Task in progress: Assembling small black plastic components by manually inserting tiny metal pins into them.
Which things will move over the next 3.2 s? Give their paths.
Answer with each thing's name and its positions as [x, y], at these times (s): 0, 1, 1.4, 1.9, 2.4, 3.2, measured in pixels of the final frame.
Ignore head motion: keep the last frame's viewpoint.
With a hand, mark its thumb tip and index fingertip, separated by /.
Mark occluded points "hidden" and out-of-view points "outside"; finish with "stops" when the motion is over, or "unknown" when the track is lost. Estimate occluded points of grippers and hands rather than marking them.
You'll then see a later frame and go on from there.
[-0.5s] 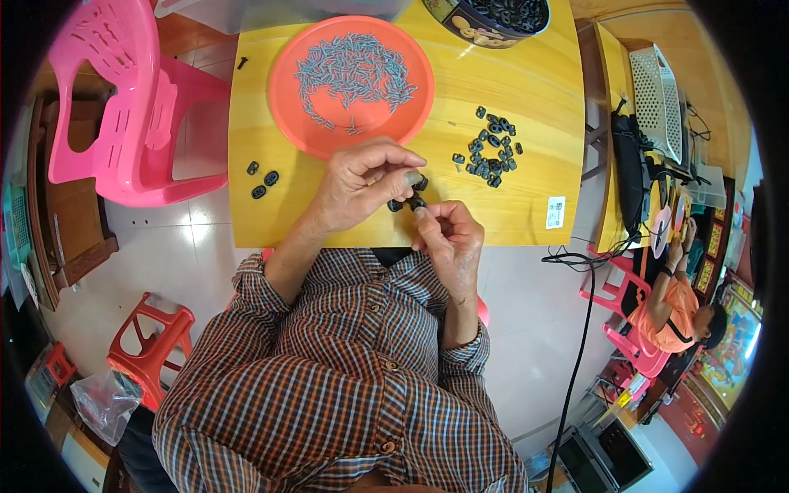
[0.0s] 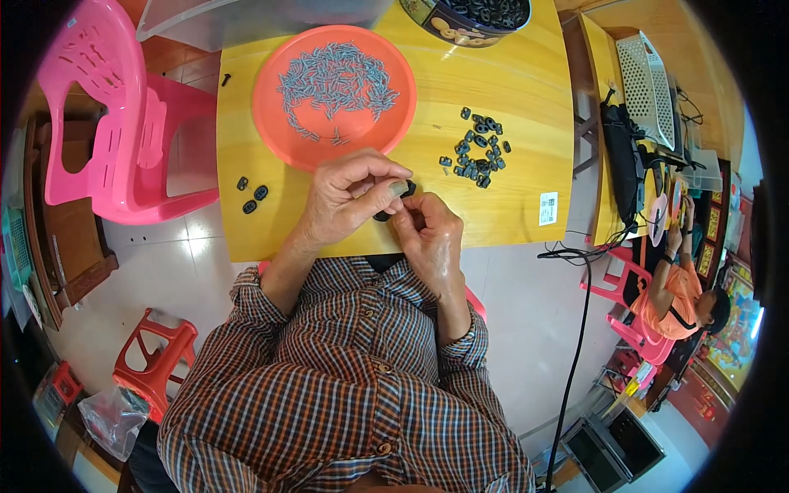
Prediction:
left hand: [394, 185]/[404, 175] [399, 190]/[409, 180] [412, 195]/[421, 185] [424, 214]/[432, 202] [347, 161]/[345, 155] [360, 172]/[344, 147]
right hand: [402, 207]/[408, 205] [454, 177]/[457, 177] [461, 189]/[456, 193] [459, 182]/[465, 179] [463, 180]/[466, 180] [445, 185]/[448, 181]

